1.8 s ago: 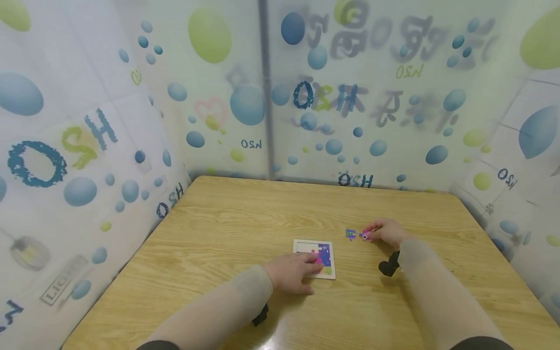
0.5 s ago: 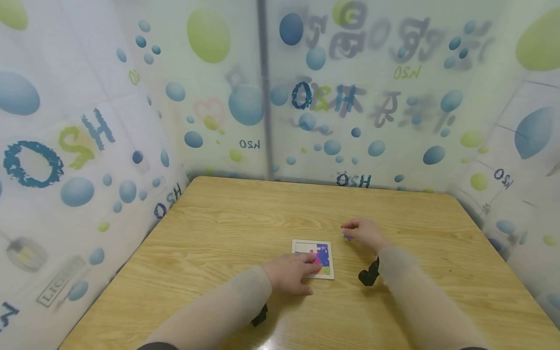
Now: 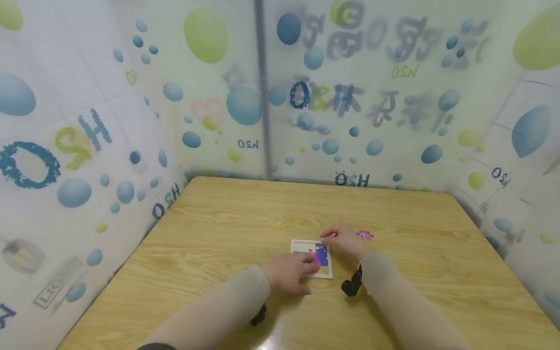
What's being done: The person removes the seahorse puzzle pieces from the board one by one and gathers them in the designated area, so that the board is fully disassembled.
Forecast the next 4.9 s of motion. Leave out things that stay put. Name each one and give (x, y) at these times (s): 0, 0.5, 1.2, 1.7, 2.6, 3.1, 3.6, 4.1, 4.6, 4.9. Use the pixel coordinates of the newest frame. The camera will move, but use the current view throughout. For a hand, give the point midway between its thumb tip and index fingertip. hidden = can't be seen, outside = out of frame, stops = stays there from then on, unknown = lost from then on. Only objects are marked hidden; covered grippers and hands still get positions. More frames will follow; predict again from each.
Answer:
right hand: (317, 240) (312, 249) (312, 251) (312, 251) (311, 248) (312, 248) (313, 247) stops

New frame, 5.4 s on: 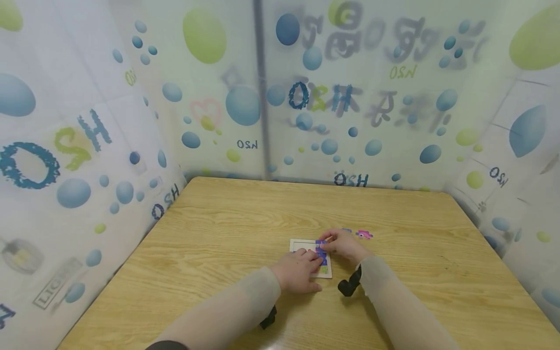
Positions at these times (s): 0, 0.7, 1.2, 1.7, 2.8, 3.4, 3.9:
dark blue corner puzzle piece: (321, 245) (333, 242) (354, 240) (371, 236) (381, 236) stops
right hand: (315, 244) (327, 239) (348, 236) (364, 234) (376, 235) stops

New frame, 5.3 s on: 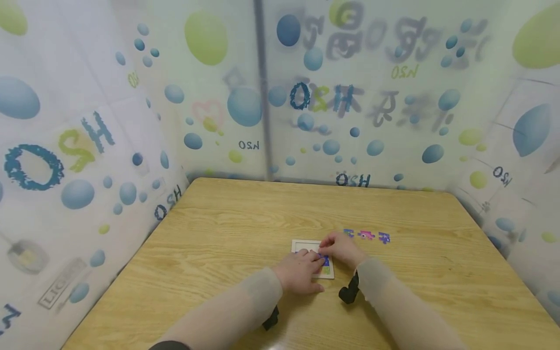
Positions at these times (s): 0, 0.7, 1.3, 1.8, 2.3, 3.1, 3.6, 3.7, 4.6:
left hand: (320, 274) (319, 274) (307, 280) (302, 283) stops
right hand: (315, 249) (316, 251) (316, 251) (316, 251) (316, 251) (295, 252) (294, 256) stops

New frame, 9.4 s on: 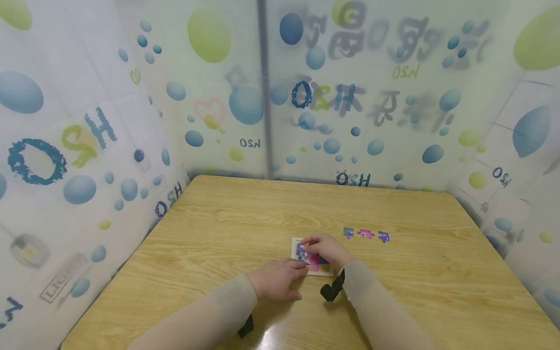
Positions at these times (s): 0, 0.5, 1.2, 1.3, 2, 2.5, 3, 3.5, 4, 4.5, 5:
blue puzzle piece with white patch: (302, 250) (310, 245) (366, 236) (374, 236) (380, 237) (353, 246) stops
right hand: (297, 248) (306, 243) (361, 234) (370, 234) (376, 236) (349, 244) (348, 243) (322, 245) (306, 253) stops

